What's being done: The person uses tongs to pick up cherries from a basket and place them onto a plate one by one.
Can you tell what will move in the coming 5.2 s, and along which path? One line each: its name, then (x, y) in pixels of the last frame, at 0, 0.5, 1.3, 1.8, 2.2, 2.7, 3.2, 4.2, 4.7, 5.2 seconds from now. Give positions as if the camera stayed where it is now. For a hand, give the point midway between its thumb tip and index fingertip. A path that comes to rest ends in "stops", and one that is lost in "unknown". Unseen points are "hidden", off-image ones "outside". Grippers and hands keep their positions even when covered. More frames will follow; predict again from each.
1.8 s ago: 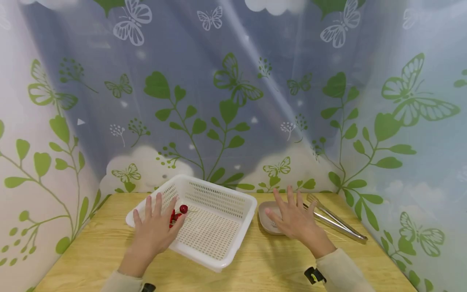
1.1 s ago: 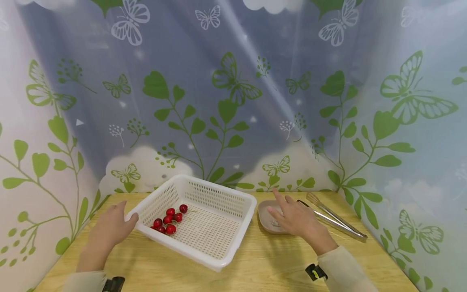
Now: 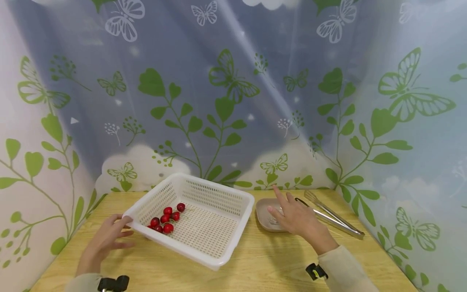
right hand: (269, 194) (270, 194) (286, 199) (303, 198) (308, 197) (315, 197) (318, 199) unknown

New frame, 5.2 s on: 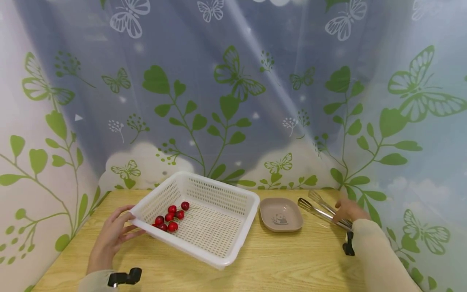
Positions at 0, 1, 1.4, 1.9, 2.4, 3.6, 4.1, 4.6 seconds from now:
metal tongs: (332, 215) (322, 201) (309, 189) (288, 182) (268, 176) (236, 179) (229, 179) (219, 180)
right hand: (329, 209) (320, 200) (306, 189) (288, 182) (272, 177) (242, 178) (236, 178) (225, 179)

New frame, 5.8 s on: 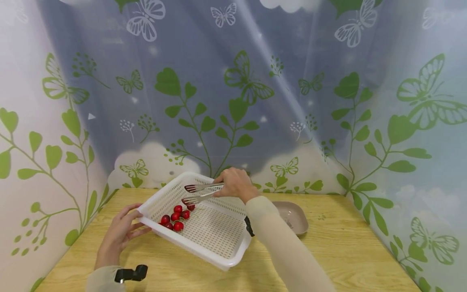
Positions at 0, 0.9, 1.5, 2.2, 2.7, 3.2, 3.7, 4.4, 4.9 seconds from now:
metal tongs: (209, 191) (204, 193) (205, 196) (206, 196) (206, 188) (207, 184) (214, 184) (224, 187) (238, 191)
dark red cherry: (190, 207) (190, 207) (190, 207) (191, 203) (187, 193) (188, 188) (194, 186) (202, 189) (215, 192)
right hand: (215, 188) (211, 190) (212, 194) (212, 194) (211, 185) (215, 182) (222, 182) (232, 184) (245, 189)

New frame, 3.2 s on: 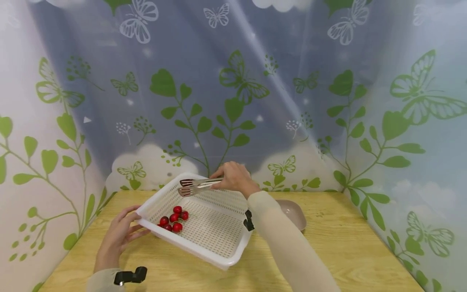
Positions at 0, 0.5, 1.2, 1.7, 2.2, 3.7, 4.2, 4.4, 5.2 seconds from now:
metal tongs: (204, 184) (211, 184) (221, 187) (236, 191) (246, 191) (301, 196) (298, 202) (298, 204) (296, 209)
dark red cherry: (185, 189) (191, 187) (200, 190) (213, 192) (222, 192) (278, 194) (277, 202) (277, 204) (277, 211)
right hand: (212, 182) (220, 182) (229, 184) (242, 188) (252, 189) (303, 195) (300, 200) (300, 202) (297, 207)

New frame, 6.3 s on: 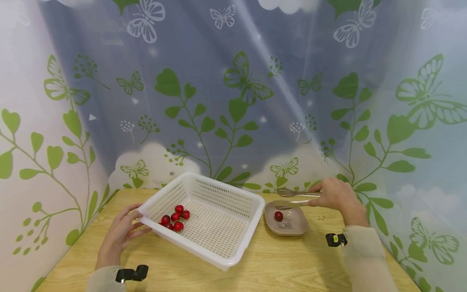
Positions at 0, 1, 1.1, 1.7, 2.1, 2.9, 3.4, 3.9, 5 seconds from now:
metal tongs: (303, 198) (256, 181) (251, 182) (226, 188) (210, 190) (190, 196) (198, 204) (200, 206) (201, 208)
right hand: (303, 196) (261, 180) (257, 180) (234, 186) (220, 189) (201, 193) (206, 201) (209, 202) (209, 206)

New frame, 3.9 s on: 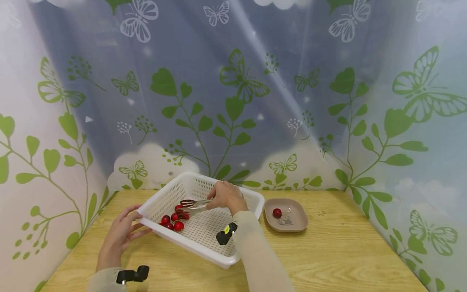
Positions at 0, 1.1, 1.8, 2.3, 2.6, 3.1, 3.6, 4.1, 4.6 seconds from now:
metal tongs: (199, 205) (201, 208) (197, 206) (193, 195) (198, 190) (207, 187) (226, 189) (249, 193) (261, 199)
red cherry: (185, 215) (185, 216) (182, 210) (176, 197) (179, 189) (185, 184) (203, 186) (225, 192) (237, 197)
right hand: (208, 201) (209, 205) (207, 201) (205, 192) (209, 187) (216, 186) (234, 187) (255, 193) (267, 199)

